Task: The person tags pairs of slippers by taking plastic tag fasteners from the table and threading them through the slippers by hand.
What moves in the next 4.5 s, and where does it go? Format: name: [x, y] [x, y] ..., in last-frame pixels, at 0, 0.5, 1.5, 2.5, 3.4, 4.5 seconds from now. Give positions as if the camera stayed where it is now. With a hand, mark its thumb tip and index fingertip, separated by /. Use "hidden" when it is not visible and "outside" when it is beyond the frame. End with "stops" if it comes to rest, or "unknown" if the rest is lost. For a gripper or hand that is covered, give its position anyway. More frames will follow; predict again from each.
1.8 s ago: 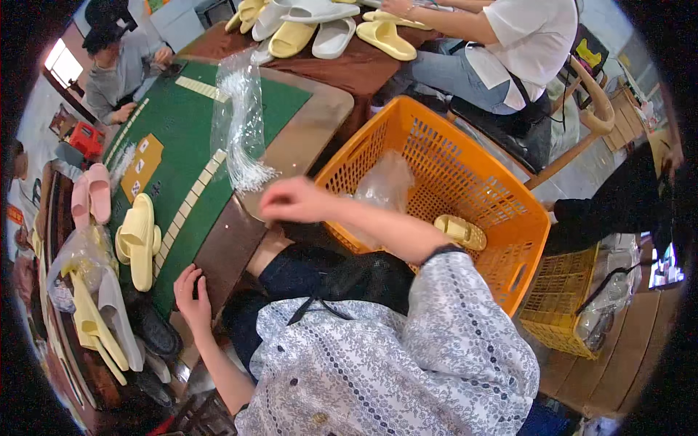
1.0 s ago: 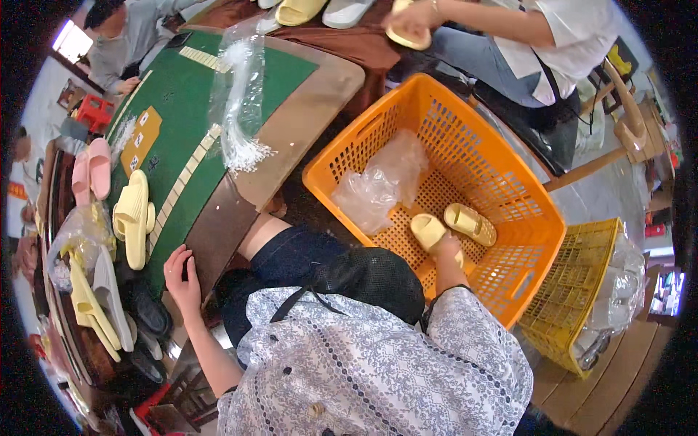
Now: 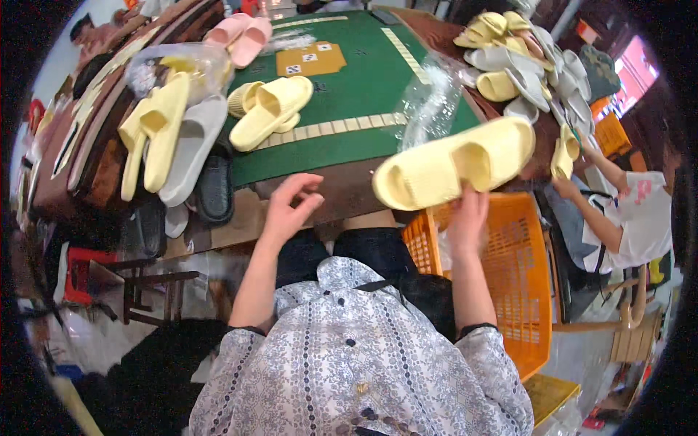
yellow slipper: [431, 177] [323, 171] [290, 200] [310, 203] stops
yellow slipper: [485, 155] [381, 131] [359, 185] [356, 188] [354, 191] [364, 182]
thin plastic tag fastener: hidden hidden hidden [405, 154] [323, 174] [380, 164]
left hand: [318, 199]/[319, 182] [311, 209]/[299, 183] [272, 148]/[268, 140] [313, 182]/[309, 167] [312, 184]/[304, 168] [301, 182]/[310, 171]
right hand: [459, 185]/[470, 172] [378, 147]/[374, 141] [376, 174]/[385, 155] [409, 162]/[407, 158] [341, 172]/[340, 166] [385, 170]/[386, 164]

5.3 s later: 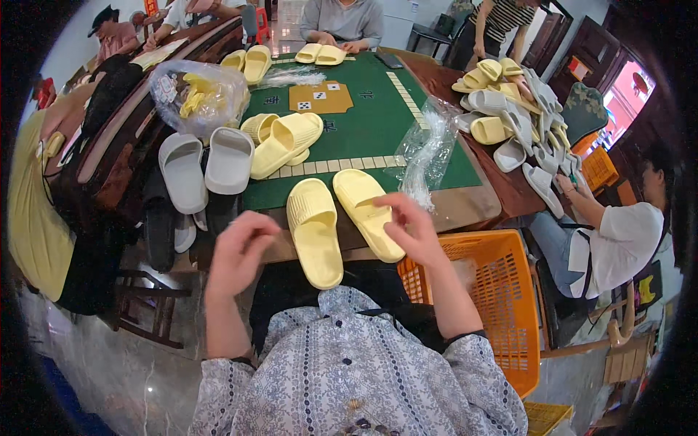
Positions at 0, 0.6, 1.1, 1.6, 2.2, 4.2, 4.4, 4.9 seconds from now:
yellow slipper: [369, 214] [369, 214] [369, 214] [369, 214] [369, 214] [360, 222] [357, 227] [358, 233]
thin plastic tag fastener: [361, 238] [345, 266] [329, 231] [318, 223] [332, 227] [349, 197] [340, 172] [337, 171]
left hand: [269, 238]/[272, 230] [307, 219]/[308, 207] [309, 191]/[301, 195] [318, 191]/[299, 199] [322, 180]/[317, 186] [349, 179]/[349, 176] [338, 170]/[340, 166] [334, 165]/[338, 162]
right hand: [385, 228]/[381, 205] [348, 268]/[351, 269] [331, 233]/[339, 238] [321, 228]/[330, 230] [337, 236]/[343, 235] [353, 216]/[377, 189] [354, 225]/[369, 189] [337, 179]/[340, 180]

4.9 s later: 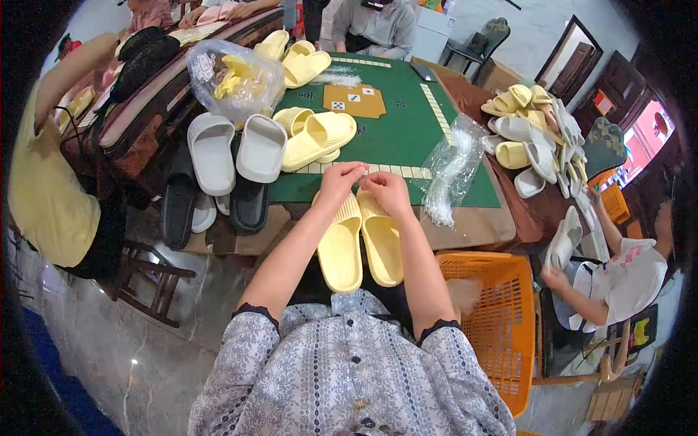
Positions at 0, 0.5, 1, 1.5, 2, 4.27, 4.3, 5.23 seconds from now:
yellow slipper: [340, 242] [340, 242] [340, 242] [340, 242] [340, 242] [319, 225] [317, 224] [187, 120]
yellow slipper: [382, 237] [382, 237] [382, 237] [382, 237] [382, 237] [365, 242] [364, 241] [227, 129]
left hand: [363, 168]/[367, 166] [354, 167]/[358, 165] [356, 164]/[358, 164] [359, 168]/[361, 166] [361, 173]/[360, 170] [352, 228]/[350, 209] [349, 228]/[348, 208] [210, 131]/[207, 104]
right hand: [364, 183]/[366, 183] [369, 180]/[369, 178] [371, 180]/[372, 180] [371, 179]/[373, 181] [372, 180]/[374, 182] [406, 181]/[398, 183] [408, 181]/[399, 182] [371, 210]/[374, 212]

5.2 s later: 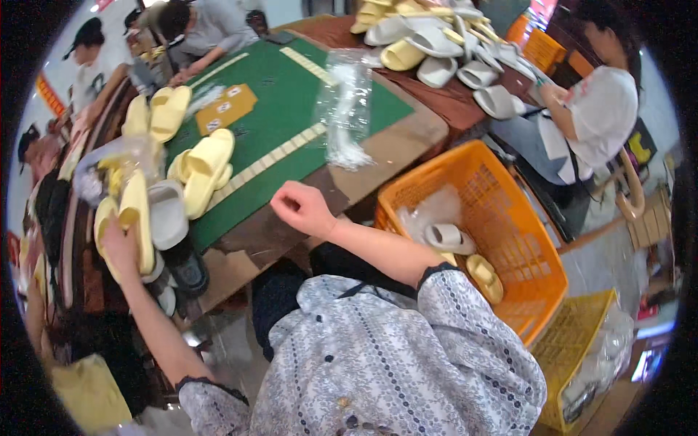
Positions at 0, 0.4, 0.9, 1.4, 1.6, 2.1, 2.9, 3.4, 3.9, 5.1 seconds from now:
yellow slipper: [107, 234] [112, 234] [106, 251] [106, 251] [106, 251] [106, 251] hidden hidden hidden hidden
light gray slipper: [444, 237] [444, 237] [442, 237] [448, 232] [467, 221] [417, 167] [256, 234] [243, 241] [268, 247] [266, 240]
light gray slipper: [461, 243] [461, 243] [451, 236] [457, 235] [466, 211] [434, 129] [254, 298] [266, 266] [249, 212] [237, 219]
left hand: [127, 229]/[111, 211] [145, 233]/[128, 216] [280, 254]/[282, 248] [286, 247]/[288, 243] [283, 249]/[285, 244] [282, 249]/[279, 240] [269, 229]/[236, 215] [241, 231]/[206, 233] [259, 233]/[228, 220] [258, 214]/[230, 206]
right hand: [278, 203]/[283, 202] [438, 173]/[437, 172] [448, 233]/[449, 228] [456, 233]/[453, 238] [479, 222]/[469, 221] [453, 169]/[447, 169] [289, 269]/[271, 250] [350, 253]/[338, 248] [303, 176]/[300, 172] [325, 183]/[326, 180]

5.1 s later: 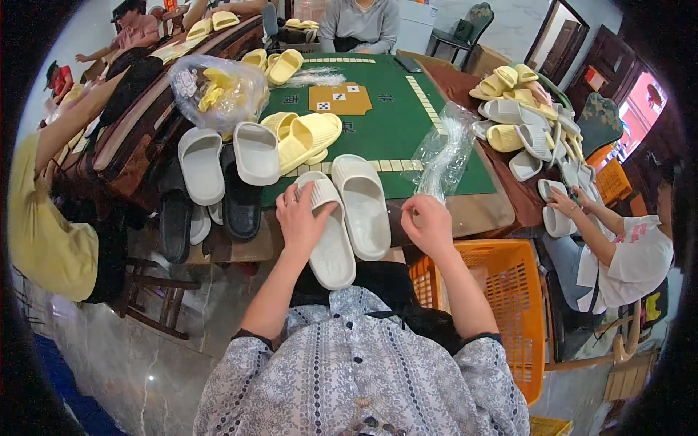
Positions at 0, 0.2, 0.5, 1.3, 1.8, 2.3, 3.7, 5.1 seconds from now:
light gray slipper: [328, 231] [330, 232] [335, 230] [335, 230] [333, 230] [334, 230] [340, 232] [342, 235]
light gray slipper: [362, 206] [362, 206] [362, 206] [362, 206] [362, 206] [362, 206] [362, 206] [384, 216]
thin plastic tag fastener: [413, 211] [442, 221] [432, 276] [335, 212] [331, 210] [332, 210] [337, 204] [371, 198]
left hand: [332, 206]/[311, 184] [334, 205]/[310, 184] [338, 207]/[313, 186] [318, 185]/[313, 189] [321, 182]/[318, 188] [321, 182]/[318, 183] [317, 181]/[315, 182] [363, 169]/[358, 168]
right hand: [408, 212]/[411, 210] [444, 224]/[447, 229] [426, 281]/[438, 292] [335, 213]/[343, 216] [333, 214]/[341, 215] [333, 216]/[341, 216] [359, 227]/[362, 229] [380, 224]/[383, 219]

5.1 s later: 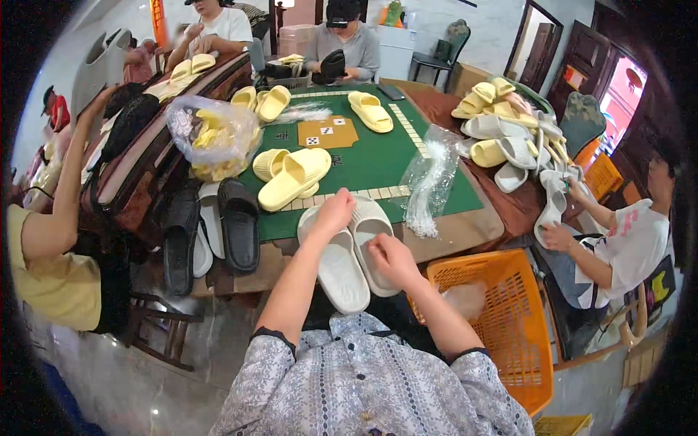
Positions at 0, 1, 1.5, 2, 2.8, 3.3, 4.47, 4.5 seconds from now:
thin plastic tag fastener: [362, 227] [361, 221] [362, 218] [360, 214] [338, 197] [343, 191] stops
left hand: [353, 200]/[348, 199] [357, 210]/[353, 208] [359, 209]/[355, 207] [357, 207]/[353, 206] [335, 191]/[335, 191] stops
right hand: [373, 250]/[375, 245] [363, 227]/[359, 230] [365, 232]/[363, 232] [363, 230]/[361, 231] [339, 202]/[338, 197] [345, 196]/[346, 195] stops

